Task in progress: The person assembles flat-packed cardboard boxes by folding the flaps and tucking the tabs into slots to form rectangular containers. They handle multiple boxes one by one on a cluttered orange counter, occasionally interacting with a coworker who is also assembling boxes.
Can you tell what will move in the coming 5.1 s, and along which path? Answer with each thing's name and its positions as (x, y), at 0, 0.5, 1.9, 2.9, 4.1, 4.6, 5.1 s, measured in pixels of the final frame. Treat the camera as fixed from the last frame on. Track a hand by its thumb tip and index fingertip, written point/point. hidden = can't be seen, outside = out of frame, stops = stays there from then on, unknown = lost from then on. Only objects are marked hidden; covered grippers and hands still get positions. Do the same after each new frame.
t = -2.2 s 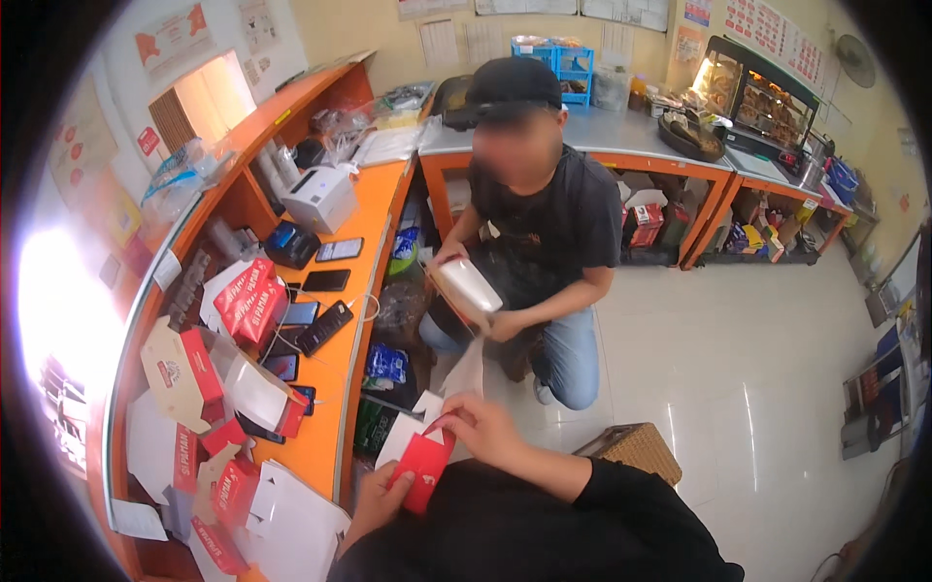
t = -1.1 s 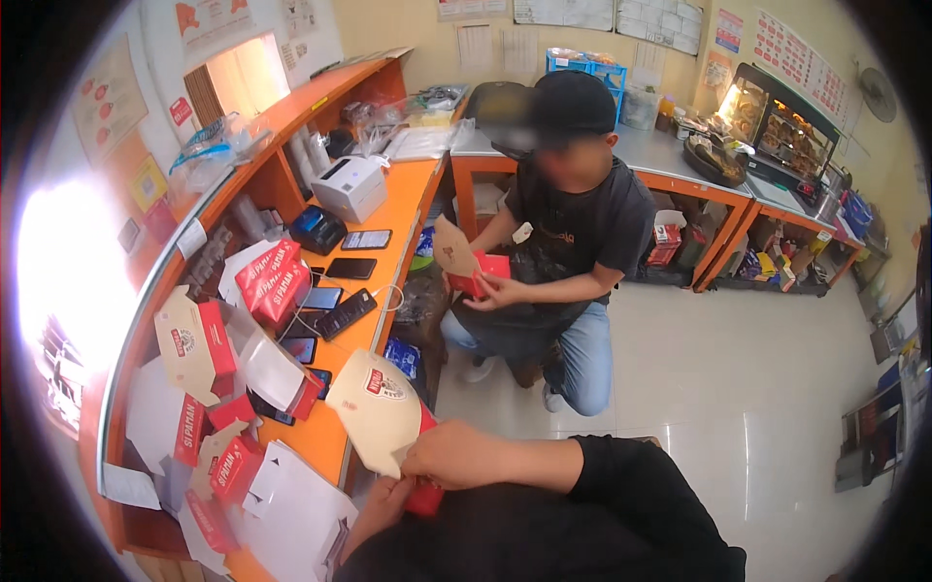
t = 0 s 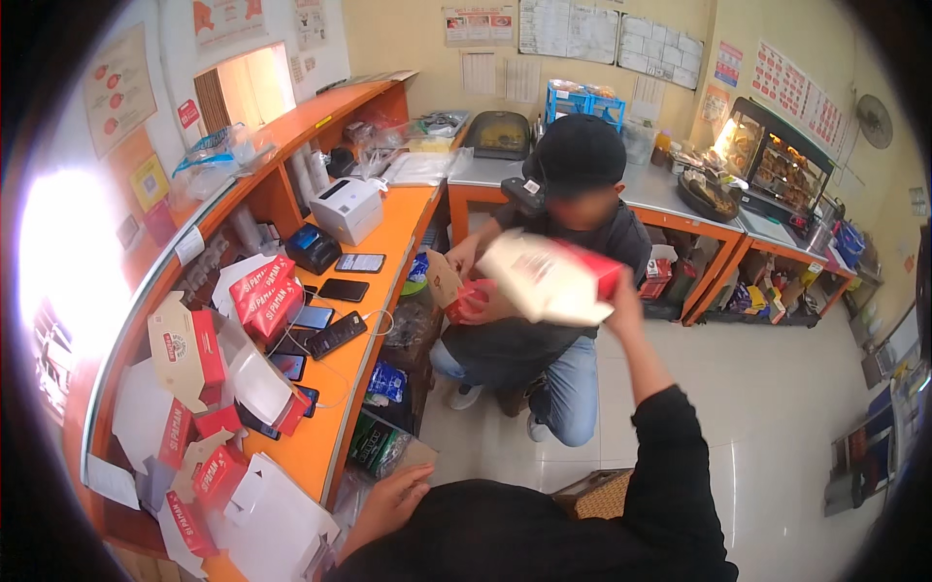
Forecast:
red and cream cardboard food box: (550, 279) (459, 415) (460, 448) (401, 420) (205, 319) stops
left hand: (427, 488)/(430, 469) (389, 465)/(338, 435) (413, 472)/(408, 476) (378, 505)/(334, 462) (317, 543)/(308, 532) (317, 547)/(313, 537) (307, 542)/(306, 541)
right hand: (591, 298)/(612, 273) (502, 418)/(501, 388) (478, 462)/(475, 429) (428, 467)/(422, 405) (393, 492)/(393, 500) (322, 538)/(319, 530) (321, 538)/(315, 523)

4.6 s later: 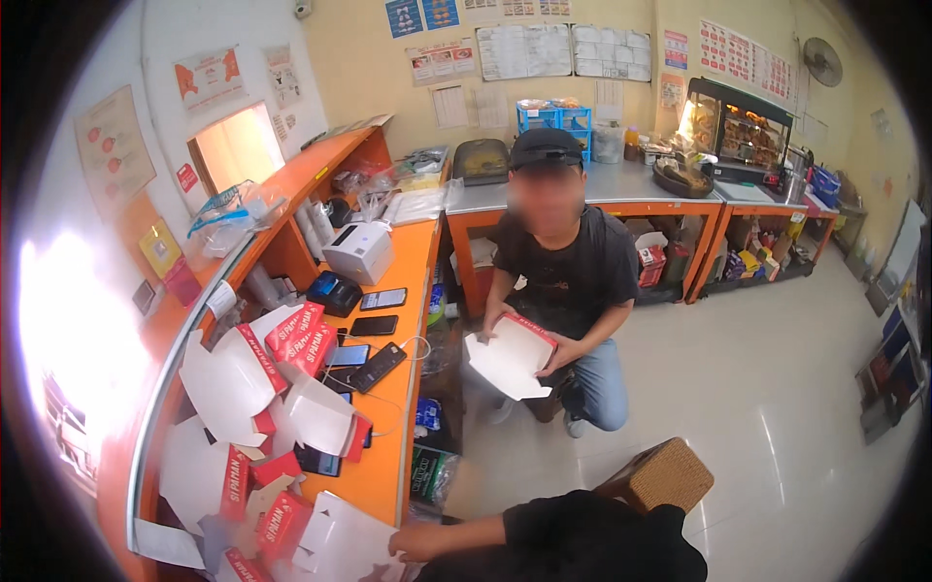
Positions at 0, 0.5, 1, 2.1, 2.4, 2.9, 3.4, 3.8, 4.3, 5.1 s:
red and cream cardboard food box: (347, 541) (337, 558) (342, 570) (351, 562) (328, 523) (360, 502) (429, 400) (460, 354) (524, 359) (515, 367)
left hand: (395, 576)/(387, 568) (383, 573)/(382, 573) (320, 576)/(329, 575) outside (335, 549)/(341, 507) (364, 503)/(367, 481) (439, 440)/(441, 433) (464, 419)/(471, 410) (511, 439)/(510, 439) (523, 438)/(524, 442)
right hand: (400, 563)/(395, 556) (399, 563)/(389, 551) (359, 563)/(340, 545) (373, 492)/(370, 481) (385, 484)/(371, 451) (424, 521)/(404, 495) (469, 444)/(451, 412) (489, 430)/(472, 399) (515, 396)/(504, 380) (539, 420)/(530, 418)

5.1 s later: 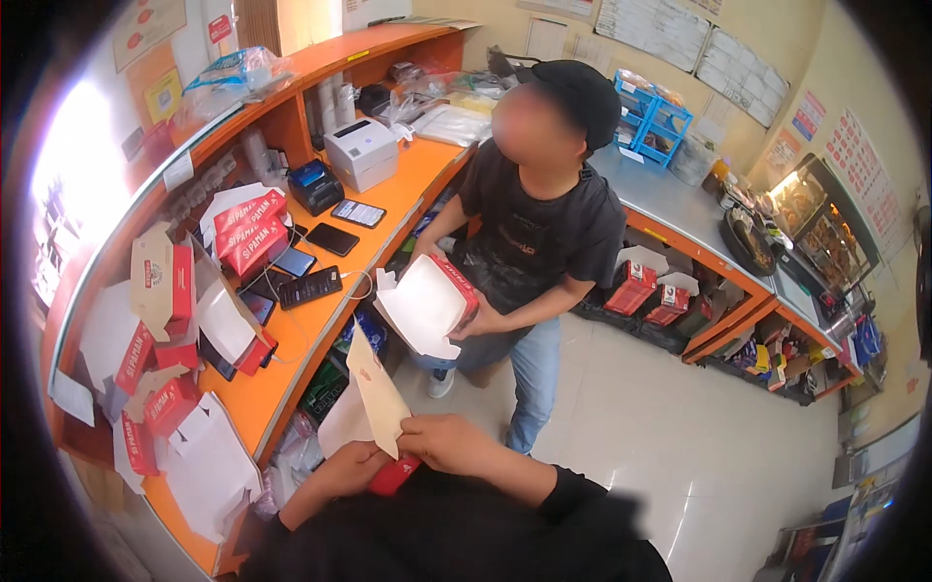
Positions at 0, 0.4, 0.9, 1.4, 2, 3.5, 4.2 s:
red and cream cardboard food box: (373, 415) (326, 385) (341, 425) (262, 327) (298, 390) (388, 405) (396, 410)
left hand: (392, 457)/(397, 456) (382, 445)/(377, 431) (307, 405)/(316, 382) (271, 365)/(265, 342) (329, 390)/(323, 374) (369, 447)/(374, 435) (391, 439)/(395, 407)
right hand: (415, 452)/(404, 446) (392, 436)/(403, 392) (407, 417)/(422, 361) (376, 413)/(377, 338) (367, 413)/(368, 401) (389, 432)/(380, 410) (400, 445)/(400, 419)

